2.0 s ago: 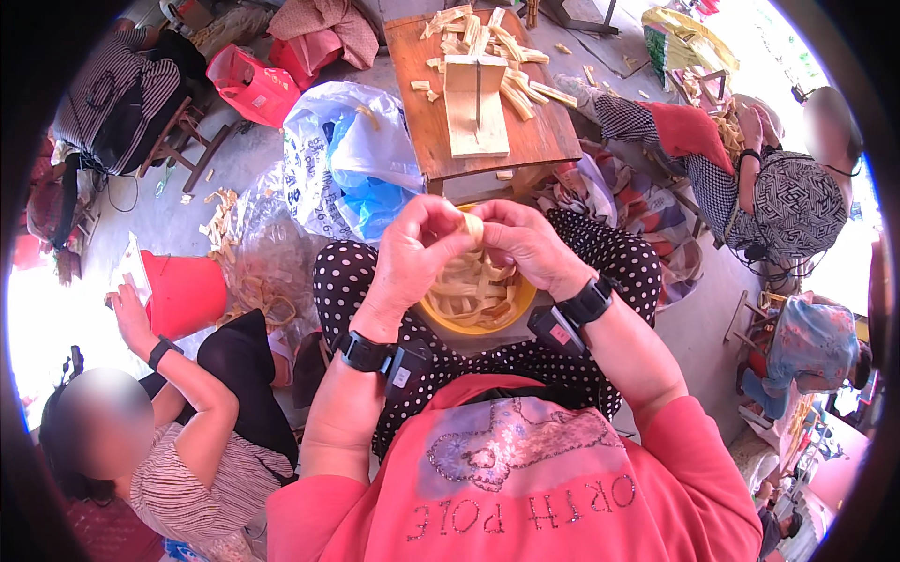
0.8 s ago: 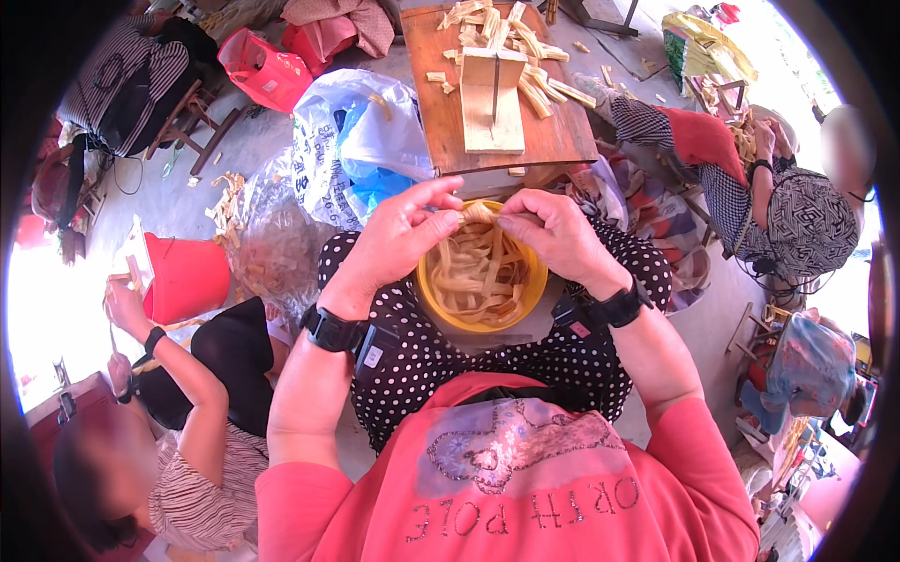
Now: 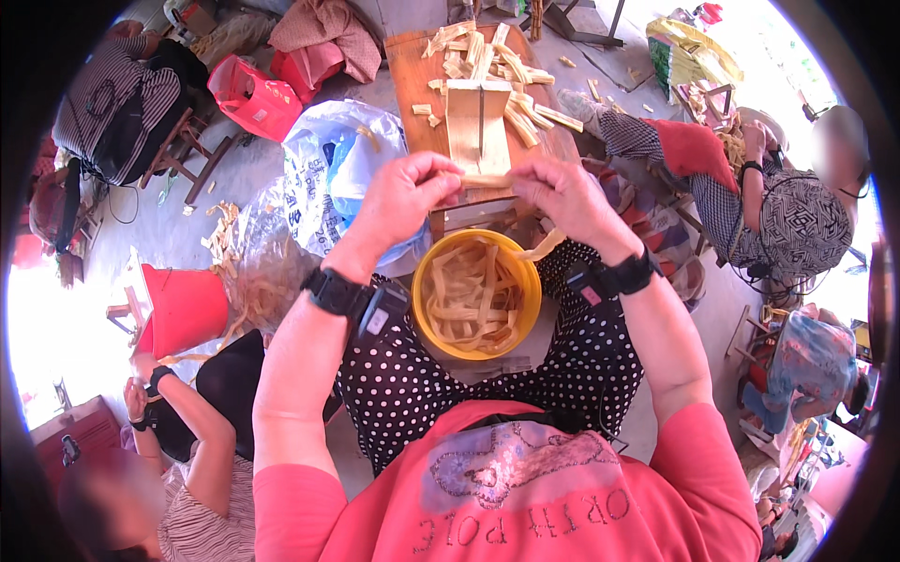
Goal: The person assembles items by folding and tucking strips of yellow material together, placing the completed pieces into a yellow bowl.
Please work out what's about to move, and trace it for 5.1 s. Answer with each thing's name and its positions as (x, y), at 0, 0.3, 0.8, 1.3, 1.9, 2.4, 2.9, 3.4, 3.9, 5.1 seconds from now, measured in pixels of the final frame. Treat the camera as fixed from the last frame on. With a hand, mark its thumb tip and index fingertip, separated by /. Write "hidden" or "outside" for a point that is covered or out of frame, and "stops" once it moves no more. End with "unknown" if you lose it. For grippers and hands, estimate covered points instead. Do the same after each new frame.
pale yellow strip: (485, 181) (485, 127) (511, 137) (486, 238) (507, 310) (499, 293) (496, 282) (475, 252) (475, 262) (469, 248)
left hand: (458, 189)/(462, 187) (454, 133)/(458, 134) (457, 148)/(462, 145) (450, 263)/(455, 268) (471, 317)/(477, 304) (483, 318)/(504, 318) (486, 314)/(504, 298) (465, 274)/(472, 261) (470, 281)/(473, 265) (445, 257)/(447, 245)
right hand: (518, 194)/(516, 188) (517, 135)/(516, 135) (522, 150)/(520, 159) (507, 235)/(506, 249) (540, 322)/(534, 331) (524, 299)/(513, 318) (493, 279)/(480, 299) (499, 262)/(488, 258) (492, 267)/(500, 259) (489, 265)/(493, 272)

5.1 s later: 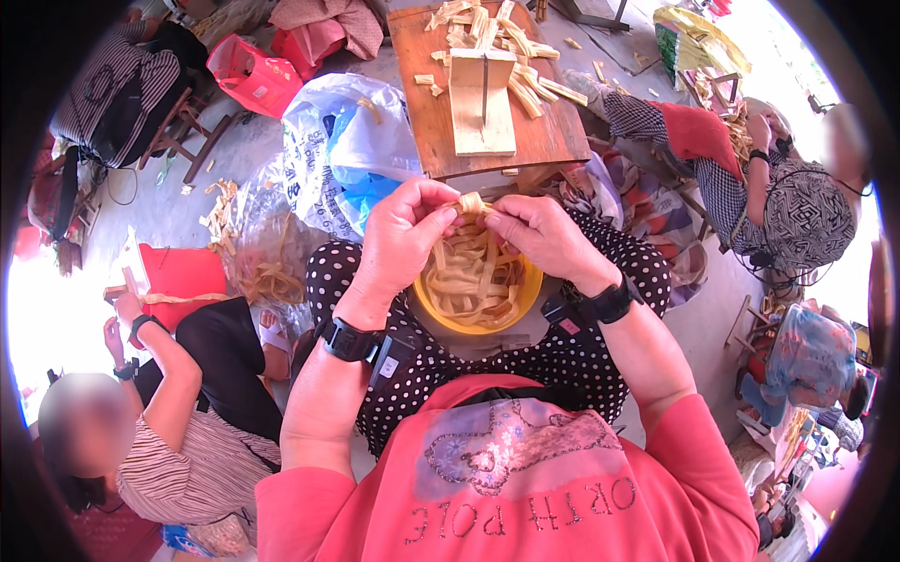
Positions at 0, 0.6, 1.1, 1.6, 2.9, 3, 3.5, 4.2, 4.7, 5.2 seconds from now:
pale yellow strip: (472, 205) (483, 187) (491, 86) (489, 68) (491, 267) (498, 277) (526, 297) (562, 249) (507, 270) (489, 263)
left hand: (448, 214)/(450, 202) (466, 193)/(476, 179) (463, 94)/(466, 88) (460, 71)/(464, 67) (466, 254)/(487, 242) (454, 272)/(468, 237) (476, 307)/(499, 297) (484, 323)/(493, 296) (456, 276)/(477, 252) (462, 287)/(486, 257)
right hand: (493, 223)/(497, 232) (501, 198)/(504, 203) (519, 97)/(520, 98) (515, 78)/(516, 79) (520, 285)/(508, 300) (520, 294)/(507, 302) (562, 323)/(552, 317) (608, 236)/(582, 220) (531, 269)/(510, 254) (480, 287)/(462, 290)

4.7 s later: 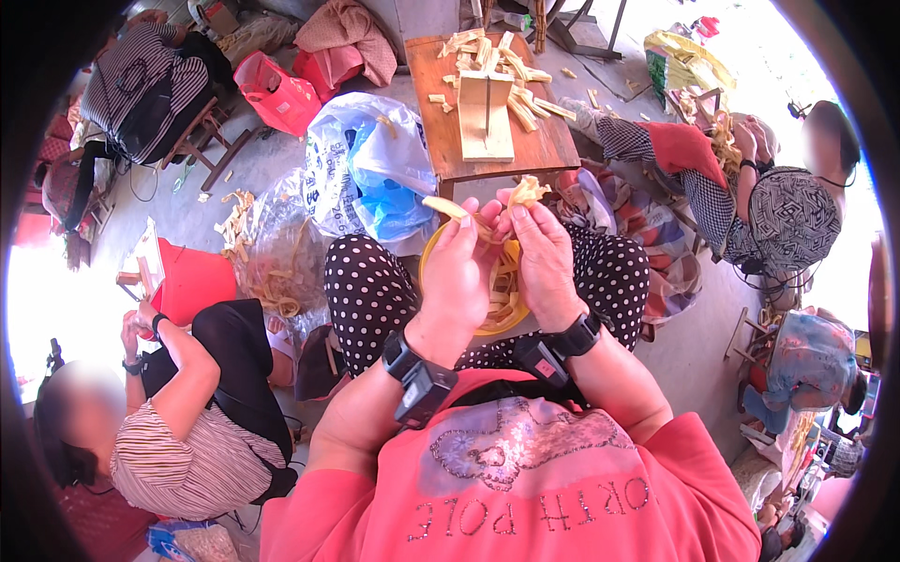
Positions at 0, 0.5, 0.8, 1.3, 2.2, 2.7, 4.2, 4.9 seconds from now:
pale yellow strip: (503, 218) (489, 213) (484, 205) (479, 234) (477, 203) (497, 208) (490, 111) (511, 106)
left hand: (464, 223)/(480, 211) (469, 233)/(487, 207) (474, 229)/(473, 216) (474, 236)/(477, 232) (460, 207)/(468, 206) (482, 216)/(490, 206) (476, 115)/(479, 113) (458, 101)/(459, 98)
right hand: (521, 212)/(505, 204) (483, 230)/(469, 236) (505, 204)/(486, 215) (492, 239)/(480, 229) (500, 214)/(506, 212) (515, 202)/(516, 210) (506, 114)/(506, 118) (520, 108)/(518, 107)

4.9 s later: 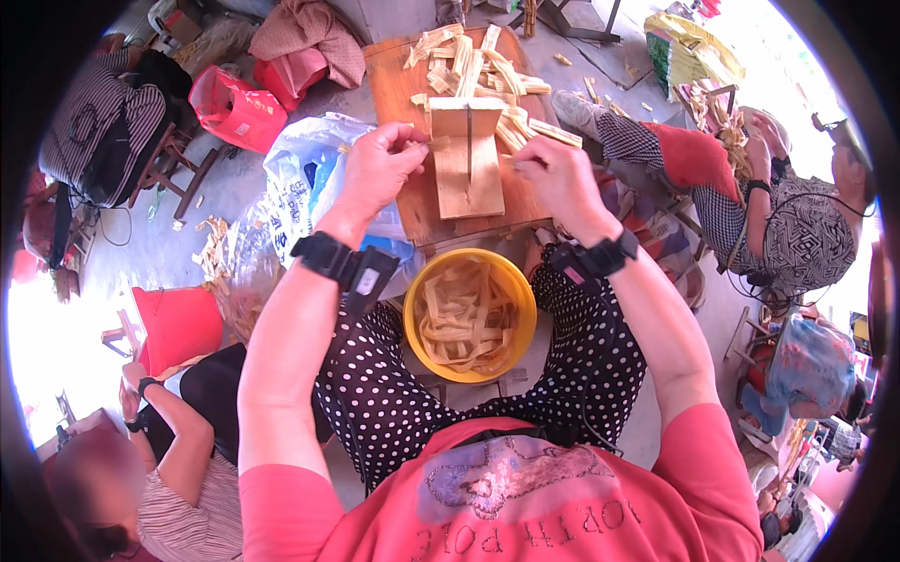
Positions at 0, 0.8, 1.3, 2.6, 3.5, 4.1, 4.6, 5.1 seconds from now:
pale yellow strip: (506, 157) (432, 356) hidden hidden hidden hidden hidden hidden
long pale yellow strip: hidden hidden hidden (461, 379) outside outside hidden hidden
left hand: (428, 151)/(430, 145) (396, 343)/(417, 353) (444, 351)/(452, 348) (454, 426)/(461, 434) (414, 387)/(416, 376) (454, 378)/(447, 380) (453, 359)/(445, 359) (440, 417)/(436, 405)
right hand: (519, 164)/(517, 160) (465, 378)/(466, 383) (491, 338)/(492, 353) (462, 375)/(441, 355) outside unknown

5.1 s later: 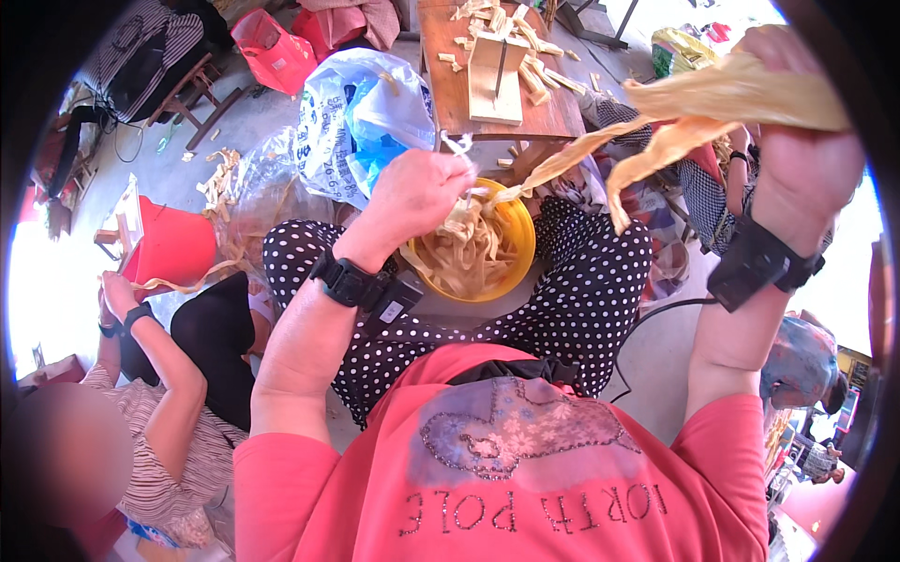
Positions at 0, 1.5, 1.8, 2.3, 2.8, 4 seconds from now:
long pale yellow strip: hidden (596, 126) (544, 158) (553, 108) (506, 133) (481, 191)
small pale strip scrap: (457, 146) (188, 212) hidden hidden hidden hidden
left hand: (471, 190)/(464, 193) (217, 206)/(227, 194) (360, 177)/(365, 170) (456, 216)/(446, 208) (462, 258)/(459, 247) (441, 226)/(460, 245)

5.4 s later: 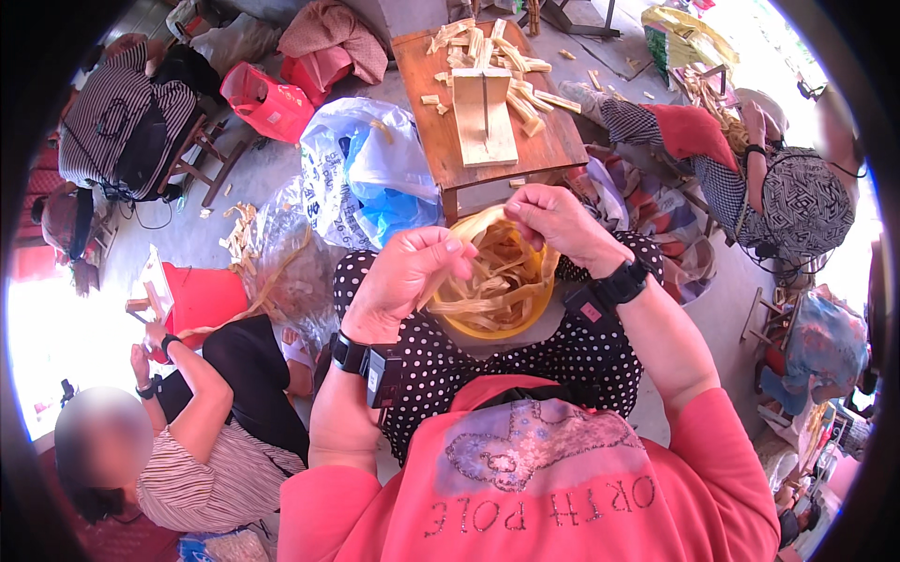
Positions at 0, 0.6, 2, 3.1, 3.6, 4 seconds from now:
long pale yellow strip: (480, 225) (506, 209) (504, 209) (491, 200) (503, 205) (498, 142)
left hand: (449, 239)/(463, 253) (499, 210)/(512, 192) (504, 228)/(507, 218) (470, 211)/(477, 218) (492, 213)/(504, 201) (478, 152)/(486, 149)
right hand: (509, 208)/(510, 227) (502, 217)/(495, 249) (505, 207)/(505, 214) (517, 212)/(520, 207) (514, 210)/(516, 216) (521, 153)/(522, 155)

